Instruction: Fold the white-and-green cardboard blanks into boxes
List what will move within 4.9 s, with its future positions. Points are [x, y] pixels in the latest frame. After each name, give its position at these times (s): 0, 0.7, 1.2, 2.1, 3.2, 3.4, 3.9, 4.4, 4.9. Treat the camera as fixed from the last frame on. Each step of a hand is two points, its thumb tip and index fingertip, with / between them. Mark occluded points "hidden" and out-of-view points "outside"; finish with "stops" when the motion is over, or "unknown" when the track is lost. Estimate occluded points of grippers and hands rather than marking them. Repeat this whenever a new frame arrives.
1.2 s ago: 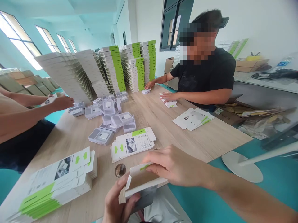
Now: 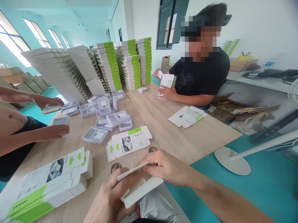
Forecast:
white-and-green cardboard box: [139, 186] hidden hidden hidden hidden hidden [110, 156] [102, 165] [112, 168]
left hand: [134, 192]/[140, 173] [135, 192]/[132, 163] [133, 178]/[126, 168] [115, 160]/[115, 168] [115, 154]/[116, 151] [114, 152]/[116, 149] [114, 148]/[119, 148] [124, 154]/[116, 150] [110, 146]/[110, 148]
right hand: [142, 170]/[139, 178] [159, 168]/[133, 167] [144, 161]/[137, 165] [133, 155]/[133, 164] [134, 145]/[133, 145] [134, 146]/[131, 146] [132, 144]/[127, 142] [134, 148]/[129, 135] [129, 167]/[127, 151]

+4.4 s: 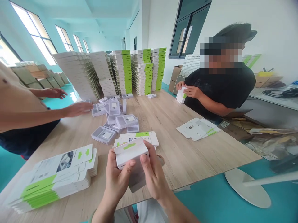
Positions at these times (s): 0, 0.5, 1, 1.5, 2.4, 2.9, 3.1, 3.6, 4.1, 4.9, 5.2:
white-and-green cardboard box: [133, 161] [128, 167] [168, 150] [168, 136] [173, 97] stops
white-and-green cardboard box: [137, 138] [137, 138] [137, 138] [135, 151] [129, 166] [131, 159] [123, 171] [118, 178] [115, 171] [123, 170] [122, 174]
left hand: [132, 157]/[124, 151] [119, 147]/[117, 148] [133, 157]/[132, 150] [122, 162]/[127, 156] [124, 178]/[127, 173] [121, 170]/[112, 154] [115, 167]/[119, 150] [125, 171]/[126, 165] [130, 165]/[130, 166] [124, 170]/[117, 153] [128, 169]/[129, 161]
right hand: [144, 152]/[139, 139] [135, 171]/[134, 154] [175, 141]/[171, 144] [162, 149]/[162, 145] [149, 155]/[149, 152] [145, 169]/[144, 167] [142, 187]/[139, 182] [152, 164]/[147, 158] [139, 165]/[135, 159] [143, 166]/[144, 148] [144, 167]/[140, 158]

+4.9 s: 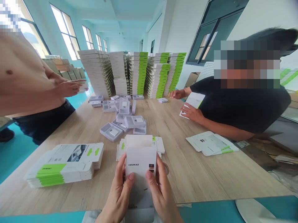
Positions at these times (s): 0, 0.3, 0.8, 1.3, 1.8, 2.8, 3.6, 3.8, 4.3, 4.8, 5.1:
white-and-green cardboard box: [141, 173] [141, 179] [142, 184] [148, 189] [150, 191] [149, 202] [149, 206] [150, 197] [149, 212] [145, 209] [145, 199]
left hand: [129, 170]/[123, 152] [132, 170]/[134, 162] [132, 177]/[119, 171] [133, 196]/[136, 186] [127, 202]/[139, 198] [134, 206]/[132, 183] [141, 203]/[147, 187] [141, 203]/[145, 185] [140, 196]/[143, 182] [140, 208]/[148, 200] [136, 209]/[153, 179]
right hand: [148, 170]/[150, 152] [149, 172]/[145, 162] [156, 182]/[159, 177] [158, 168]/[154, 147] [154, 186]/[138, 177] [144, 180]/[152, 191] [145, 185]/[143, 175] [152, 188]/[163, 190] [151, 183]/[164, 188] [160, 181]/[150, 178] [157, 200]/[151, 176]

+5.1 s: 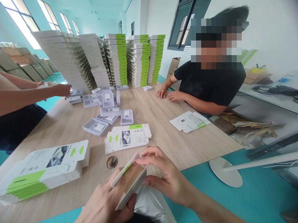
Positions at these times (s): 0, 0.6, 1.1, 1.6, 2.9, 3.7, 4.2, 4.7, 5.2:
white-and-green cardboard box: [130, 183] [132, 164] [129, 157] [126, 156] [119, 152] [125, 150] stops
left hand: [126, 192]/[138, 163] [134, 173]/[130, 167] [111, 159]/[122, 157] [111, 151]/[117, 160] [109, 145]/[108, 147] [114, 143]/[119, 144] unknown
right hand: [141, 180]/[135, 161] [148, 159]/[138, 162] [138, 149]/[137, 160] [132, 154]/[129, 161] [128, 151]/[132, 151] [136, 143]/[128, 140] [133, 141]/[124, 142] [138, 141]/[126, 138] [137, 142]/[126, 142]

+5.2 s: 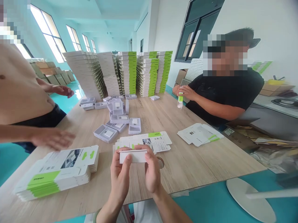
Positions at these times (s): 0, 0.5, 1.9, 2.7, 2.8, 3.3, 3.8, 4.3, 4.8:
white-and-green cardboard box: [133, 157] [135, 154] [136, 179] [134, 162] [148, 154] [172, 132] [173, 135] stops
white-and-green cardboard box: [150, 141] [150, 141] [150, 141] [150, 141] [150, 141] [150, 141] [158, 138] [140, 168] [132, 186]
left hand: [130, 152]/[129, 152] [130, 150]/[132, 146] [131, 152]/[125, 149] [135, 162]/[131, 161] [137, 163]/[134, 156] [126, 158]/[131, 152] [126, 157]/[125, 145] [131, 166]/[134, 174] [127, 197]/[144, 177]
right hand: [146, 151]/[135, 150] [146, 147]/[137, 143] [145, 153]/[143, 146] [147, 158]/[139, 154] [160, 150]/[153, 150] [170, 134]/[172, 128] [168, 148]/[161, 143] [152, 157]/[152, 145] [141, 160]/[150, 163]

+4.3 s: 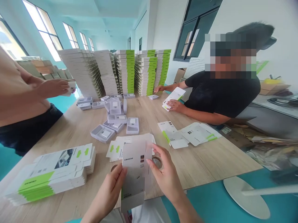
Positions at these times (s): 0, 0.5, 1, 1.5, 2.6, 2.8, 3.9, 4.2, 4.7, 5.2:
white-and-green cardboard box: [135, 172] [127, 192] [130, 180] [134, 172] [130, 190] [132, 193] [143, 213] [141, 212] [141, 214] [137, 206]
left hand: [128, 168]/[132, 176] [122, 202]/[142, 179] [130, 168]/[136, 164] [134, 164]/[134, 165] [122, 179]/[114, 179] [120, 175]/[119, 178] [136, 204]/[138, 195] [134, 207]/[126, 183] [136, 219]/[136, 199] [132, 222]/[132, 197]
right hand: [149, 158]/[150, 146] [138, 162]/[147, 165] [142, 158]/[139, 148] [142, 160]/[136, 159] [146, 191]/[144, 182] [157, 194]/[144, 193] [157, 199]/[144, 191] [143, 187]/[158, 187] [144, 187]/[157, 193] [142, 195]/[164, 196]

